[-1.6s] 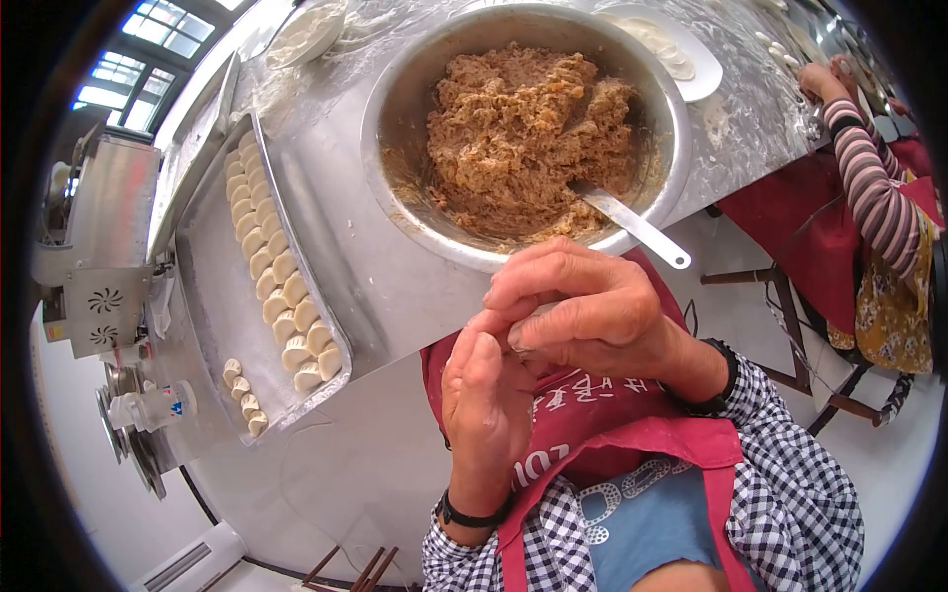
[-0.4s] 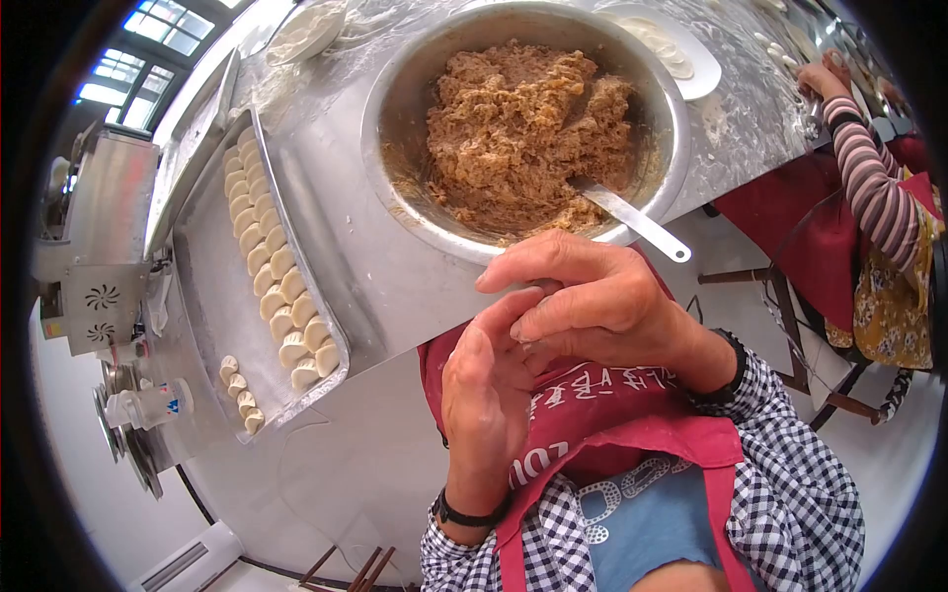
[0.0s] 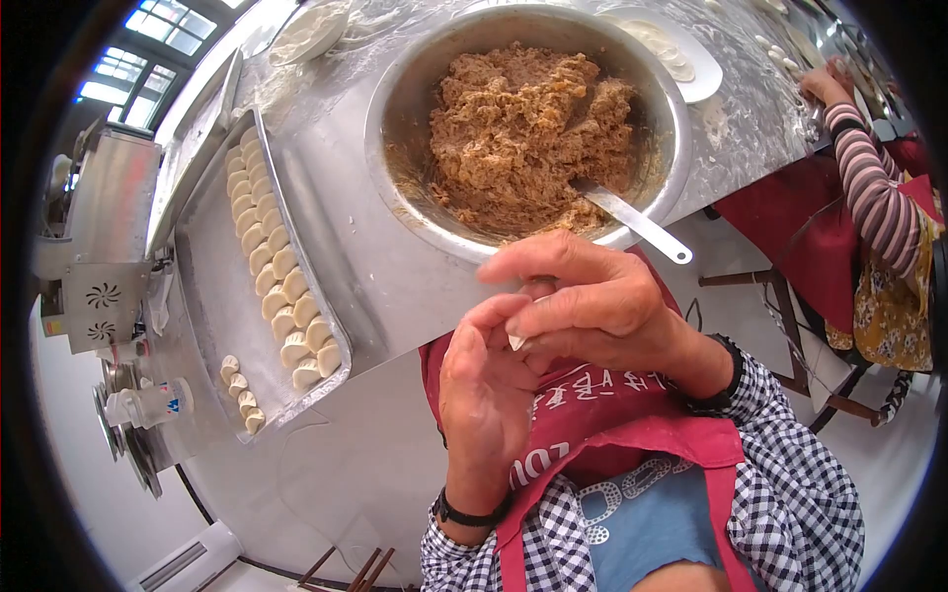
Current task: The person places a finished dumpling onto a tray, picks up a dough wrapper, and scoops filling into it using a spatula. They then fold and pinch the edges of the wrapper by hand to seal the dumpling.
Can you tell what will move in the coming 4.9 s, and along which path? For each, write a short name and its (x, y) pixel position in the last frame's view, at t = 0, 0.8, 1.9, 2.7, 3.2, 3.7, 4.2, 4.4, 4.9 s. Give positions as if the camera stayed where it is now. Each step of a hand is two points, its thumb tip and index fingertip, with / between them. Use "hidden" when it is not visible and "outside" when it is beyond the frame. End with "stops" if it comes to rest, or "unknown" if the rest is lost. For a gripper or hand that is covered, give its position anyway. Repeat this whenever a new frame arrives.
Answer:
folded dumpling: (526, 329) (531, 332) (521, 339) (515, 337) (511, 340) (510, 340) (504, 353) stops
left hand: (455, 329)/(517, 294) (491, 329)/(514, 288) (476, 327)/(503, 287) (474, 326)/(503, 286) (471, 326)/(501, 282) (466, 326)/(498, 284) (467, 321)/(497, 275) (458, 325)/(491, 277) (456, 323)/(499, 276)
right hand: (529, 342)/(522, 327) (525, 346)/(521, 320) (524, 337)/(526, 329) (526, 345)/(527, 332) (520, 361)/(521, 333) (522, 347)/(522, 329) (505, 357)/(496, 332) (498, 362)/(492, 332) (496, 365)/(493, 338)

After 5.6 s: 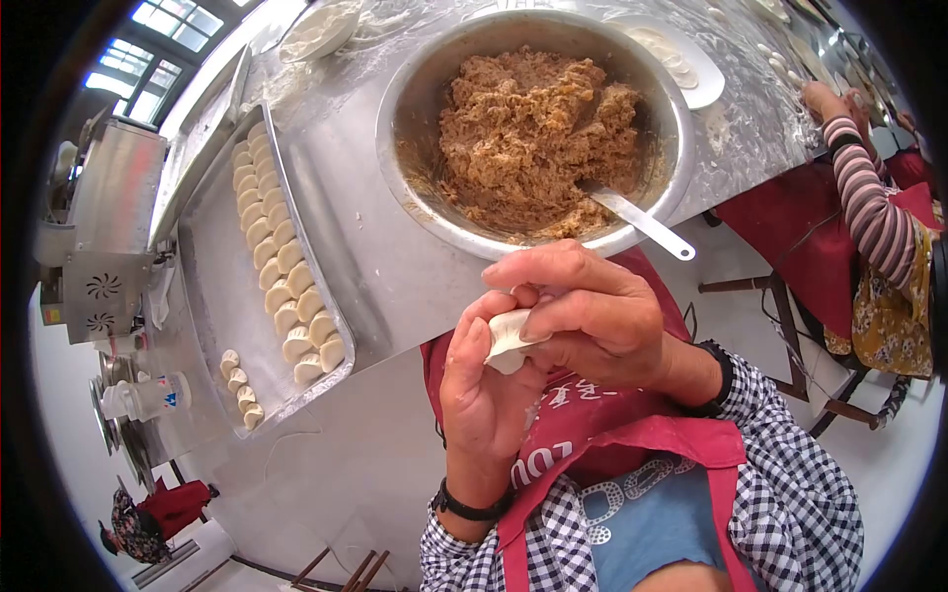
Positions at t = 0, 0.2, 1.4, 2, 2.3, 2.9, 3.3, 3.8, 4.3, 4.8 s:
left hand: (466, 323)/(503, 290) (461, 324)/(498, 292) (460, 322)/(495, 292) (458, 320)/(505, 293) (458, 323)/(504, 290) (463, 315)/(508, 281) (463, 321)/(507, 286) (462, 318)/(514, 286) (464, 318)/(520, 283) (472, 319)/(527, 285)
right hand: (520, 352)/(532, 326) (517, 344)/(534, 314) (521, 346)/(522, 321) (524, 345)/(525, 330) (516, 354)/(516, 324) (519, 344)/(528, 333) (521, 347)/(527, 334) (518, 362)/(519, 341) (523, 357)/(532, 347) (528, 363)/(542, 344)

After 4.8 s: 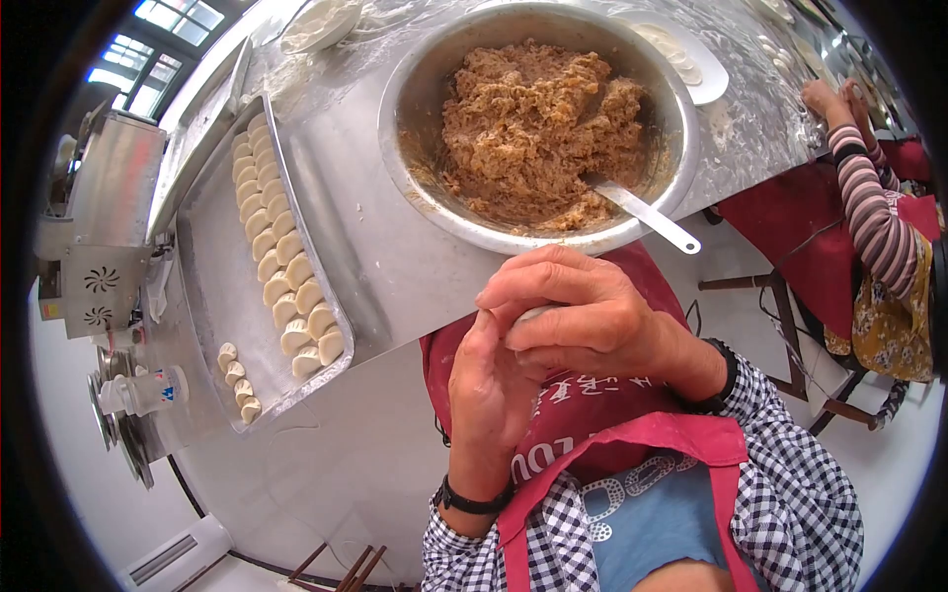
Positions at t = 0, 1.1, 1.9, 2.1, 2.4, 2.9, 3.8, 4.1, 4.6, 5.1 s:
folded dumpling: (530, 324) (532, 331) (538, 338) (538, 343) (540, 337) (541, 336) (543, 347) (550, 334) (539, 344) (538, 344)
left hand: (474, 311)/(530, 277) (469, 316)/(535, 285) (476, 323)/(543, 281) (481, 327)/(548, 287) (479, 326)/(537, 274) (479, 322)/(540, 278) (503, 331)/(553, 300) (493, 327)/(551, 294) (464, 320)/(535, 282) (454, 322)/(526, 282)
right hand: (531, 355)/(546, 337) (534, 353)/(533, 336) (541, 355)/(543, 340) (542, 355)/(545, 340) (545, 357)/(555, 342) (545, 356)/(550, 342) (541, 364)/(544, 346) (547, 369)/(547, 354) (541, 355)/(540, 335) (535, 357)/(540, 335)

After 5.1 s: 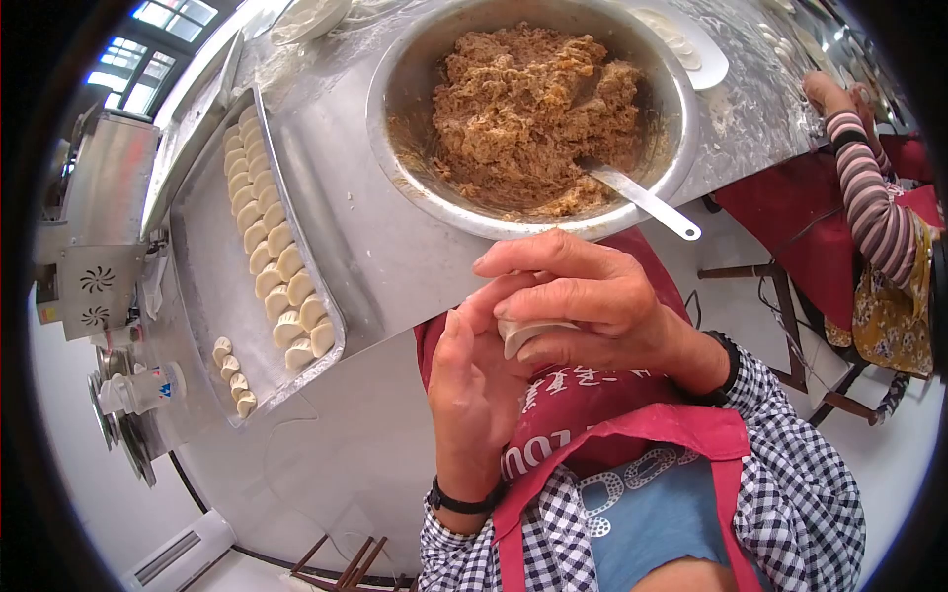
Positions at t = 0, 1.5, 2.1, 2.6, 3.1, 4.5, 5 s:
folded dumpling: (530, 334) (511, 337) (504, 338) (505, 336) (513, 334) (518, 333) (504, 350)
left hand: (443, 312)/(518, 269) (432, 311)/(499, 269) (446, 311)/(494, 270) (464, 311)/(503, 268) (445, 314)/(506, 275) (427, 325)/(514, 288) (420, 322)/(495, 281)
right hand: (526, 348)/(532, 325) (519, 372)/(502, 306) (515, 355)/(505, 309) (517, 337)/(514, 308) (510, 354)/(508, 307) (528, 367)/(520, 336) (515, 366)/(500, 323)

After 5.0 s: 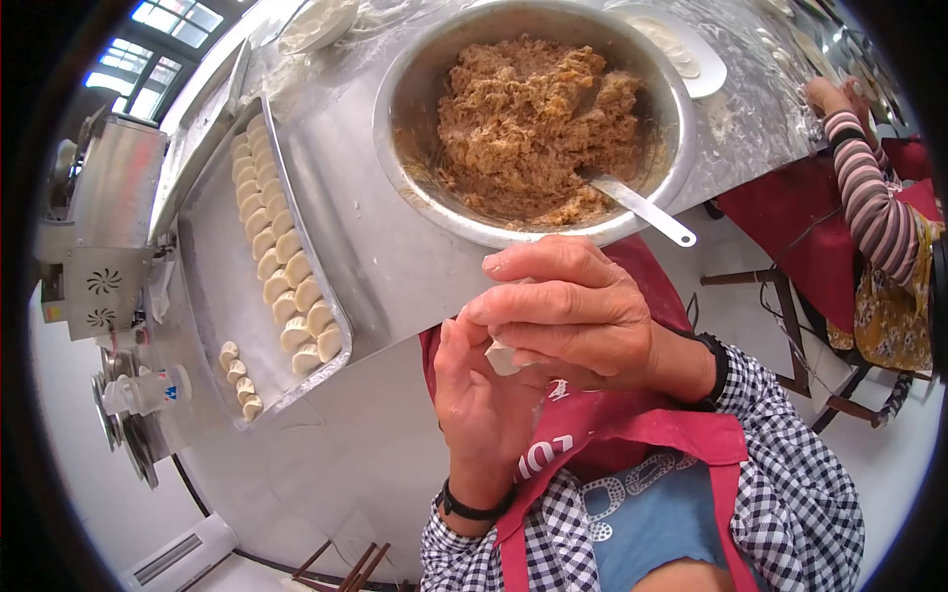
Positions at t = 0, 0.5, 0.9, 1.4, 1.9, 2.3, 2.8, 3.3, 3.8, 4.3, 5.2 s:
folded dumpling: (505, 354) (505, 362) (454, 363) (198, 415) (196, 375) (267, 381) (271, 380) (281, 372) stops
round dough wrapper: hidden hidden hidden hidden hidden hidden hidden hidden (664, 27) (644, 35) (708, 30)
left hand: (425, 327)/(497, 288) (432, 315)/(496, 287) (406, 329)/(459, 289) (213, 413)/(200, 381) (209, 369)/(204, 351) (274, 375)/(274, 357) (278, 378)/(280, 358) (277, 381)/(278, 362) (259, 378)/(247, 354) (434, 334)/(437, 309) (468, 311)/(466, 293)
right hand: (515, 370)/(501, 327) (507, 397)/(485, 319) (481, 374)/(466, 324) (474, 335)/(457, 317) (476, 311)/(459, 294) (472, 309)/(456, 298) (471, 308)/(455, 298) (501, 319)/(490, 307) (711, 153)/(699, 152) (634, 28)/(627, 28) (700, 16)/(693, 5)

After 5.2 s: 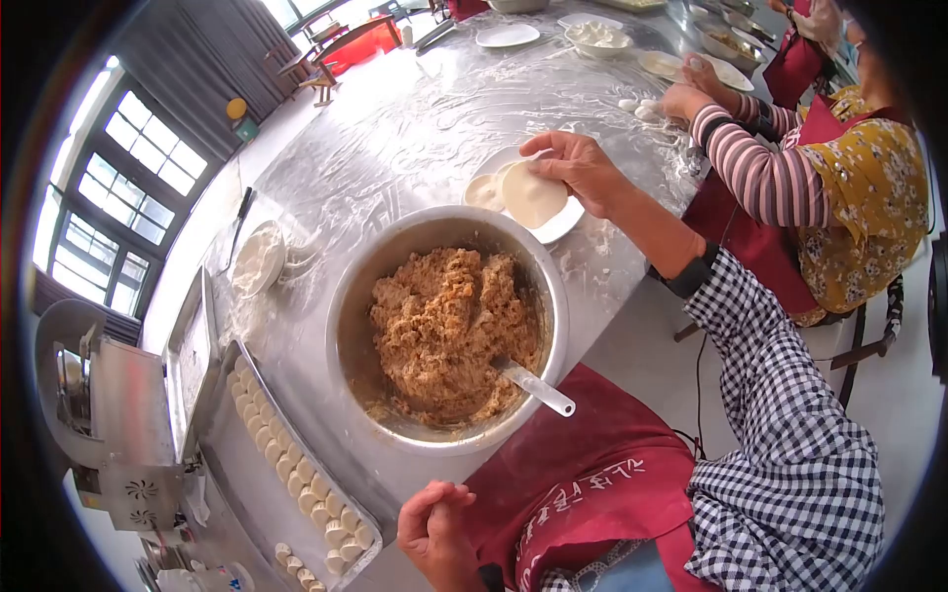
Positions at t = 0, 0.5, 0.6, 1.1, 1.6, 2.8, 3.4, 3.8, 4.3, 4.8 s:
round dough wrapper: (532, 194) (437, 439) (451, 459) (448, 475) (450, 485) (453, 494) (447, 498) (459, 483) (456, 484) (449, 480)
flat metal spatula: (535, 386) (535, 386) (535, 386) (535, 386) (535, 386) (513, 392) (516, 357) (517, 380) (495, 452) (496, 487)
scoop of meat filling: hidden hidden hidden hidden hidden hidden hidden (467, 418) (452, 479) (451, 473)
left hand: (439, 502)/(434, 490) (415, 486)/(457, 436) (403, 485)/(446, 439) (446, 482)/(446, 449) (471, 478)/(463, 453) (449, 495)/(443, 469) (442, 496)/(441, 478) (451, 481)/(447, 459) (427, 488)/(443, 458) (423, 486)/(440, 456)
right hand: (529, 166)/(522, 154) (502, 430)/(468, 430) (515, 436)/(485, 421) (551, 428)/(523, 406) (501, 469)/(469, 431) (537, 421)/(518, 414) (509, 361)/(505, 355) (522, 377)/(513, 373) (519, 448)/(511, 444) (535, 504)/(527, 499)

